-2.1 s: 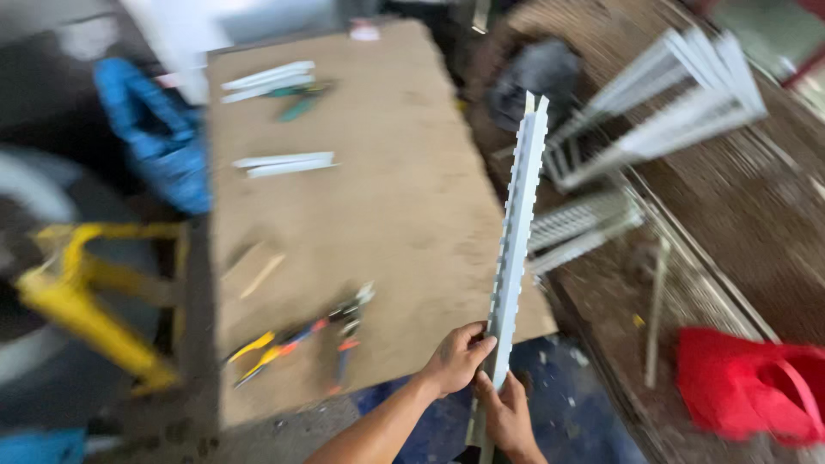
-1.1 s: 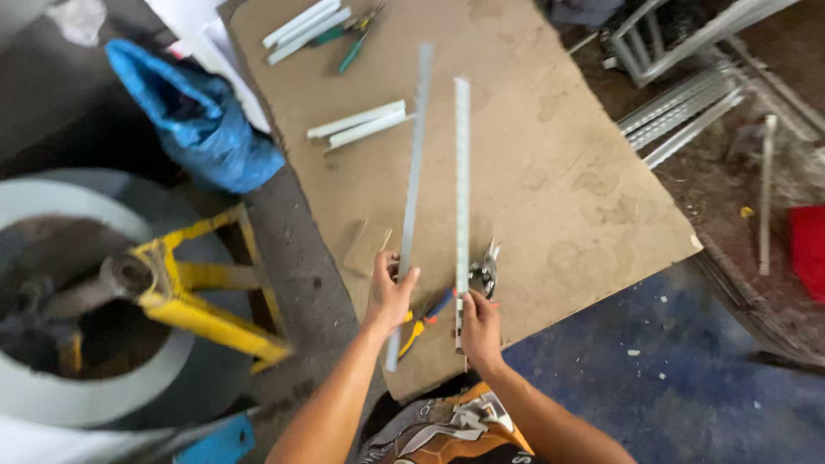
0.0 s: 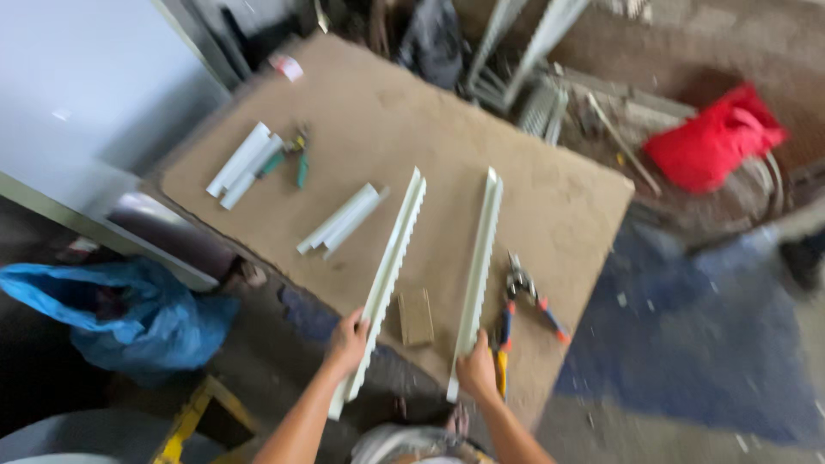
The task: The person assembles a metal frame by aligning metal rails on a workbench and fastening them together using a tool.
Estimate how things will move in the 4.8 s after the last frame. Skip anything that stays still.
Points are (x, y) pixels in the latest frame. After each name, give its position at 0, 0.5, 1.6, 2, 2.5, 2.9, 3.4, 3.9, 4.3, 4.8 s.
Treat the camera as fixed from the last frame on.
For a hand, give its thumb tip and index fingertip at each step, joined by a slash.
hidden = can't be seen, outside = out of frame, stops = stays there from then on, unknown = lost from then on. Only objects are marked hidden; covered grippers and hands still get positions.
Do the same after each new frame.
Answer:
long notched white metal rail: (383, 286) (403, 256) (553, 267) (553, 267) (553, 267) (476, 239) (466, 243) (466, 243) (470, 239) (463, 233)
long notched white metal rail: (477, 277) (492, 309) (677, 410) (542, 265) (535, 268) (528, 284) (535, 291) (543, 283) (541, 294) (513, 303)
short white metal channel: (355, 220) (355, 220) (355, 220) (355, 220) (355, 220) (355, 220) (406, 212) (437, 214) stops
short white metal channel: (335, 219) (335, 219) (335, 219) (335, 219) (335, 219) (335, 219) (377, 219) (408, 198) stops
yellow-handled pliers: (501, 365) (501, 365) (501, 365) (501, 365) (557, 384) (534, 403) (534, 403) (534, 403) (534, 403) (522, 407)
left hand: (367, 320)/(364, 310) (401, 309)/(383, 285) (501, 365)/(505, 358) (497, 330)/(493, 320) (491, 336)/(489, 309) (430, 322)/(429, 299) (394, 241)/(386, 241) (440, 287)/(450, 261) (426, 289)/(441, 273) (414, 290)/(421, 269)
right hand: (464, 355)/(482, 328) (476, 380)/(487, 365) outside (524, 392)/(563, 390) (512, 390)/(550, 381) (462, 366)/(489, 359) (490, 382)/(512, 377) (510, 372)/(524, 366) (502, 382)/(517, 377) (501, 424)/(529, 409)

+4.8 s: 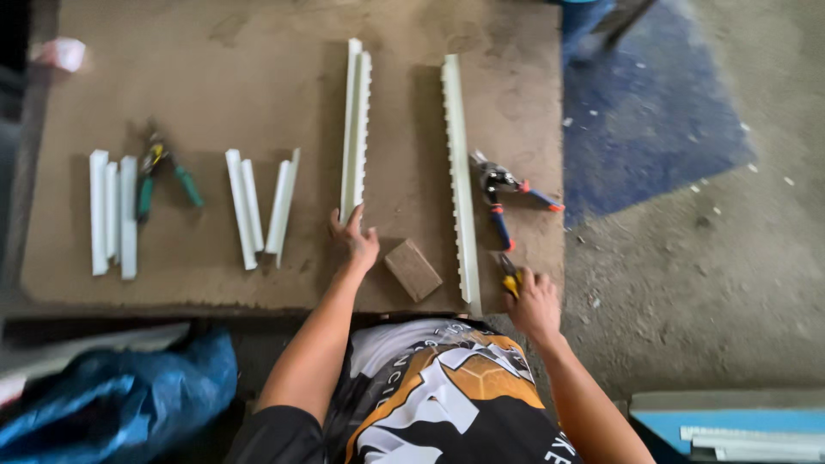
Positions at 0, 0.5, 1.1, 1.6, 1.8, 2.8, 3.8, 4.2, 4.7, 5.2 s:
long notched white metal rail: (460, 180) (477, 142) (475, 162) (464, 156) (455, 151) (442, 158) (469, 150) (469, 150) (479, 125) (468, 157)
short white metal channel: (282, 208) (282, 208) (282, 208) (282, 208) (282, 208) (282, 208) (282, 208) (282, 208) (282, 208) (291, 159)
small wooden block: (412, 269) (412, 269) (412, 269) (412, 254) (397, 239) (410, 233) (433, 244) (449, 231) (440, 228) (440, 228)
yellow-handled pliers: (512, 278) (382, 229) (311, 235) stops
left hand: (365, 228)/(357, 205) (392, 231)/(381, 220) (393, 255)/(384, 234) (435, 279)/(428, 230) (424, 268)/(413, 215) (309, 94)/(274, 83) (439, 278)/(448, 224) (442, 268)/(463, 211) (431, 236)/(426, 188) (299, 185)/(284, 175)
right hand: (507, 293)/(524, 266) (440, 263)/(452, 229) (472, 260)/(506, 226) (465, 254)/(476, 225) (456, 245)/(467, 214) (442, 246)/(451, 208) (481, 252)/(495, 219) (496, 228)/(514, 208) (469, 245)/(484, 226) (468, 255)/(480, 236)

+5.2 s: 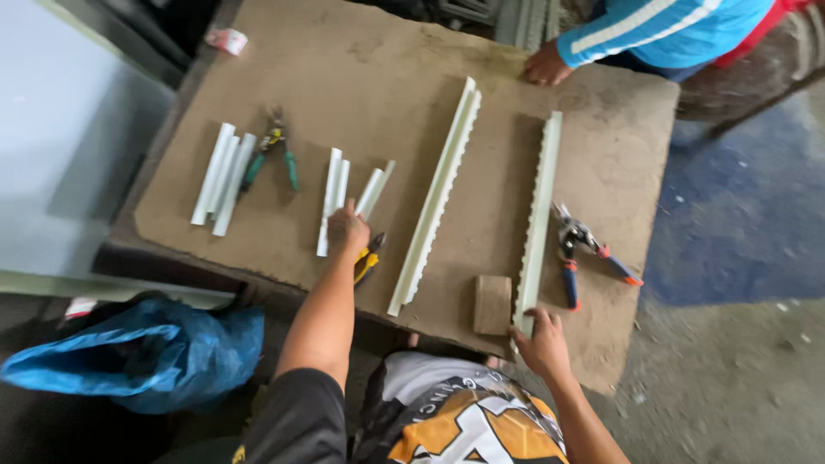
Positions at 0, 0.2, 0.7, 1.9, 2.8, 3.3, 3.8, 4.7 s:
long notched white metal rail: (538, 229) (531, 223) (558, 228) (559, 243) (558, 250) (557, 249) (556, 247) (544, 248)
short white metal channel: (369, 200) (366, 203) (414, 226) (494, 354) (491, 356) (495, 357) (492, 356) (497, 347)
small wooden block: (492, 305) (492, 305) (486, 280) (446, 267) stops
left hand: (360, 212)/(349, 198) (354, 218)/(349, 211) (402, 236)/(395, 226) (484, 347)/(487, 337) (491, 357)/(489, 344) (495, 358)/(492, 346) (494, 357)/(493, 345) (496, 348)/(498, 339)
right hand: (512, 327)/(529, 310) (511, 326)/(529, 310) (470, 312)/(502, 281) (539, 321)/(558, 302) (536, 322)/(556, 305) (537, 322)/(556, 305) (535, 321)/(554, 304) (548, 348)/(548, 346)

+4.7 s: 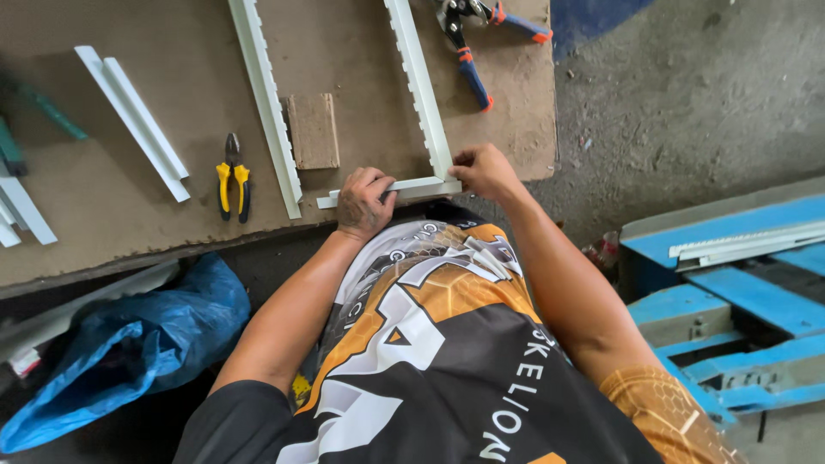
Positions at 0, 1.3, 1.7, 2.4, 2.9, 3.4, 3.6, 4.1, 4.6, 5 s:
long notched white metal rail: (411, 54) (436, 60) (426, 58) (426, 52) stops
small wooden block: (313, 130) (313, 130) (313, 130) (313, 130) (313, 130) (326, 132) (331, 135) (351, 131) (388, 140) (407, 140)
left hand: (394, 193)/(393, 184) (402, 202)/(398, 192) (403, 201)/(397, 191) (395, 194)/(391, 182) (344, 151)/(338, 117) (361, 129)/(322, 92) (360, 131)/(323, 92) (383, 132)/(336, 92) (379, 142)/(372, 98) (402, 153)/(402, 105)
right hand: (452, 170)/(454, 168) (453, 151)/(451, 148) (450, 155)/(449, 150) (464, 159)/(466, 150) (442, 189)/(450, 161) stops

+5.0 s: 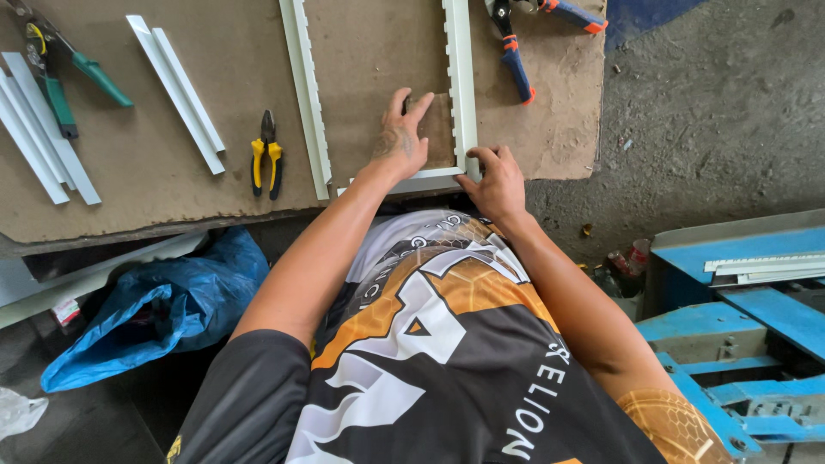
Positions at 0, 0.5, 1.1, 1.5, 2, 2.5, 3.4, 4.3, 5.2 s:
long notched white metal rail: (459, 41) (449, 39) (427, 40) (435, 34) (423, 31) (399, 30) (391, 37) (383, 30) (402, 31)
short white metal channel: (410, 182) (402, 177) (384, 184) (374, 179) (375, 177) (380, 162) (384, 160) (388, 156) (382, 148)
small wooden block: (432, 131) (426, 130) (407, 133) hidden hidden hidden hidden hidden hidden
yellow-handled pliers: (267, 152) (267, 152) (267, 152) (267, 152) (187, 137) (429, 215) (447, 179) (448, 169) (454, 156)
left hand: (424, 144)/(429, 95) (435, 180)/(447, 105) (416, 185)/(438, 135) (409, 189)/(436, 148) (401, 184)/(431, 137) (399, 160)/(418, 114) (397, 159)/(417, 110) (401, 153)/(416, 106) (395, 149)/(413, 106)
right hand: (459, 177)/(471, 153) (455, 173)/(462, 150) (493, 107)/(493, 86) (393, 252)/(386, 239) (203, 184)/(213, 133) (421, 251)/(412, 226) (426, 201)/(443, 182) (426, 195)/(446, 175) (471, 178)/(458, 154)

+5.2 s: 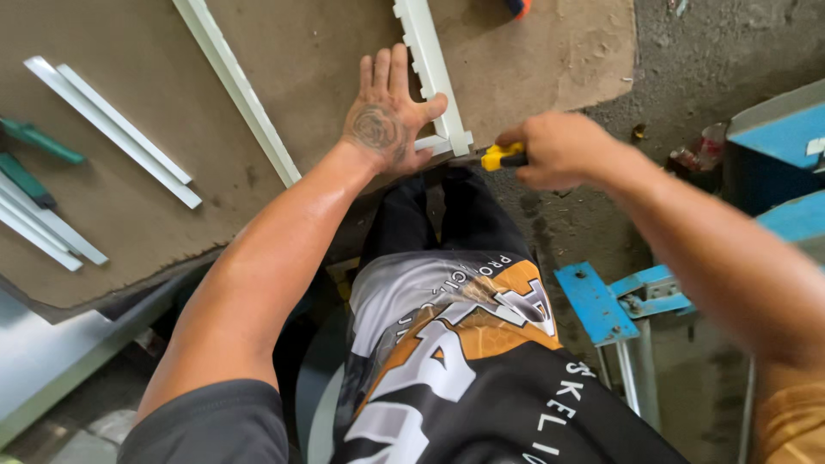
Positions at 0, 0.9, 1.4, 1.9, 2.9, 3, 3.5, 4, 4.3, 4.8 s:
long notched white metal rail: (414, 15) (408, 7) (400, 6) outside outside outside (425, 37) (424, 47) (426, 57) (425, 58)
short white metal channel: (412, 153) (410, 149) (411, 147) (410, 151) (479, 194) (446, 187) (447, 170) (452, 170) stops
small wooden block: hidden hidden hidden hidden (460, 78) (452, 97) hidden hidden hidden hidden
yellow-handled pliers: (498, 157) (478, 129) (480, 169) (508, 151) (585, 177) (580, 172) (514, 174) (536, 195) (518, 191) (520, 192)
left hand: (427, 153)/(440, 102) (424, 155)/(441, 99) (423, 154)/(437, 98) (425, 150)/(432, 94) (481, 176)/(487, 45) (477, 151)/(485, 71) (464, 167)/(470, 124) stops
right hand: (519, 174)/(499, 146) (522, 140)/(494, 124) (473, 190)/(481, 170) (494, 180)/(509, 152) (574, 200)/(593, 180) (574, 197)/(586, 173) (513, 191)/(517, 172) (534, 210)/(543, 192) (526, 215)/(523, 192) (524, 214)/(524, 189)

